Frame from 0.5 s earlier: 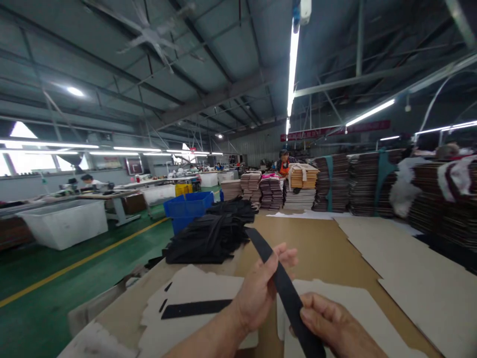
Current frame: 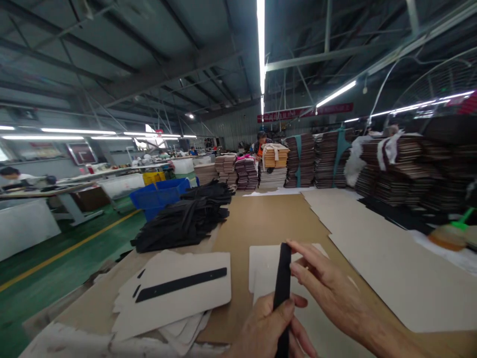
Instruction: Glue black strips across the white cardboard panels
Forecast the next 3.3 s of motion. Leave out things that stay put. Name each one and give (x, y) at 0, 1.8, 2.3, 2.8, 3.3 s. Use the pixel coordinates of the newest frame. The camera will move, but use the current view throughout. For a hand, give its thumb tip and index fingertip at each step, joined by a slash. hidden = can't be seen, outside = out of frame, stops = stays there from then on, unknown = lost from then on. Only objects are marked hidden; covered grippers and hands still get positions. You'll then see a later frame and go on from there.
black strip: (282, 283) (305, 318) (305, 299) stops
black strip: (282, 290) hidden (255, 295) (260, 293) (260, 293)
right hand: (295, 263)/(284, 243) (366, 320)/(368, 326) (358, 304)/(361, 311) (359, 305)/(360, 308) (361, 306)/(360, 308)

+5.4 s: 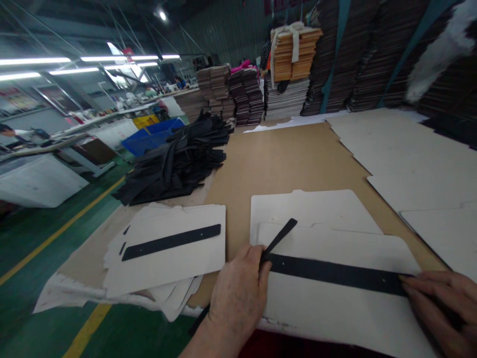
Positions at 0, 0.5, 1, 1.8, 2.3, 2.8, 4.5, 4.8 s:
black strip: (335, 273) (336, 275) (331, 272) (322, 280) (349, 224) (277, 117) (282, 132) (282, 132)
black strip: (262, 259) (271, 260) (290, 287) (198, 272) (275, 224) (264, 120) (263, 159) (268, 242)
white cardboard panel: (335, 280) (335, 280) (335, 280) (331, 273) (387, 210) (283, 113) (284, 134) (284, 134)
left hand: (264, 263)/(266, 253) (262, 265)/(271, 252) (260, 285)/(290, 258) (267, 283)/(276, 272) (238, 234)/(262, 232) (256, 121)/(260, 122) (248, 167)/(251, 169) (238, 259)/(257, 236)

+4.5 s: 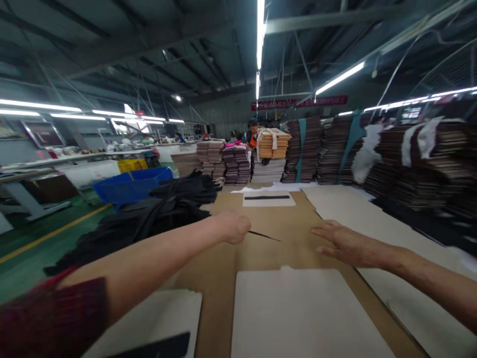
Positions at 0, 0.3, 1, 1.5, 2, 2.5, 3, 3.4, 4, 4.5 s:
black strip: (253, 233) outside hidden hidden hidden outside outside outside outside outside
white cardboard panel: (302, 313) (300, 315) outside stops
left hand: (238, 242)/(241, 243) outside/(245, 355) unknown
right hand: (318, 251)/(310, 236) outside/(355, 324) unknown

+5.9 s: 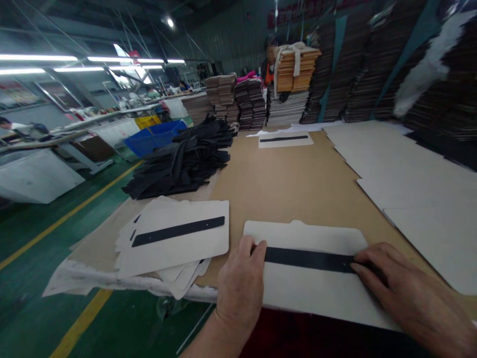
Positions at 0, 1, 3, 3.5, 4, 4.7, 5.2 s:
black strip: (307, 260) (305, 256) (281, 140) stops
white cardboard panel: (312, 267) (312, 267) (282, 144) stops
left hand: (256, 258)/(262, 245) (251, 274)/(267, 250) (269, 150)/(267, 146) (264, 152)/(267, 146) (241, 203)/(252, 197) (149, 203)/(149, 179) (178, 201)/(178, 171)

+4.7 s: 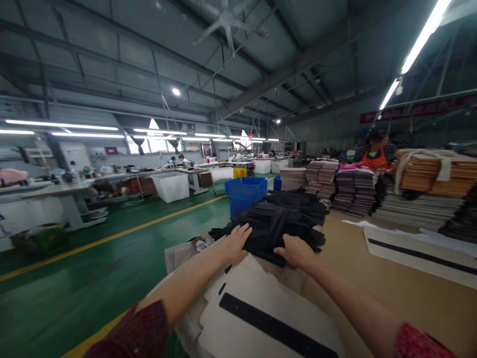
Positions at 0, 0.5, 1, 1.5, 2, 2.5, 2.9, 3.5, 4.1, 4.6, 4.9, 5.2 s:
bunch of black strips: hidden (312, 260) outside hidden hidden hidden hidden hidden hidden hidden hidden hidden
left hand: (245, 253)/(252, 230) (265, 264)/(275, 233) outside unknown
right hand: (279, 249)/(284, 247) (321, 262)/(328, 257) unknown

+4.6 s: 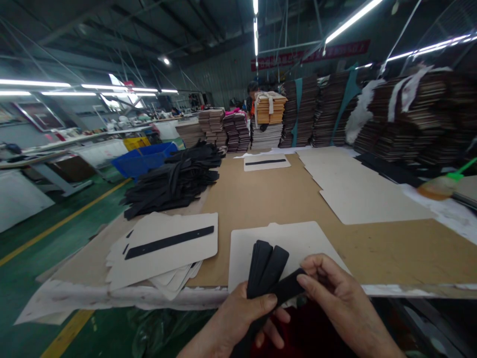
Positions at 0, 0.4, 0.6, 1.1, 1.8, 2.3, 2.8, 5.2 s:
bunch of black strips: (261, 280) (263, 277) (264, 279) (236, 296) (227, 246) (231, 244) (232, 245) (244, 270)
black strip: (285, 290) (284, 279) (284, 280) (294, 307) (276, 248) (277, 248) (277, 249) (284, 249)
left hand: (278, 295)/(284, 295) (282, 288)/(288, 304) (283, 287)/(290, 306) (248, 339)/(254, 328) (243, 251)/(236, 257) (243, 249)/(238, 254) (241, 249)/(238, 254) (233, 273)/(253, 252)
right hand: (300, 275)/(304, 281) (297, 275)/(293, 253) (298, 276)/(294, 250) (334, 288)/(341, 306) (319, 242)/(320, 244) (319, 240)/(319, 242) (318, 242)/(319, 242) (331, 256)/(309, 245)

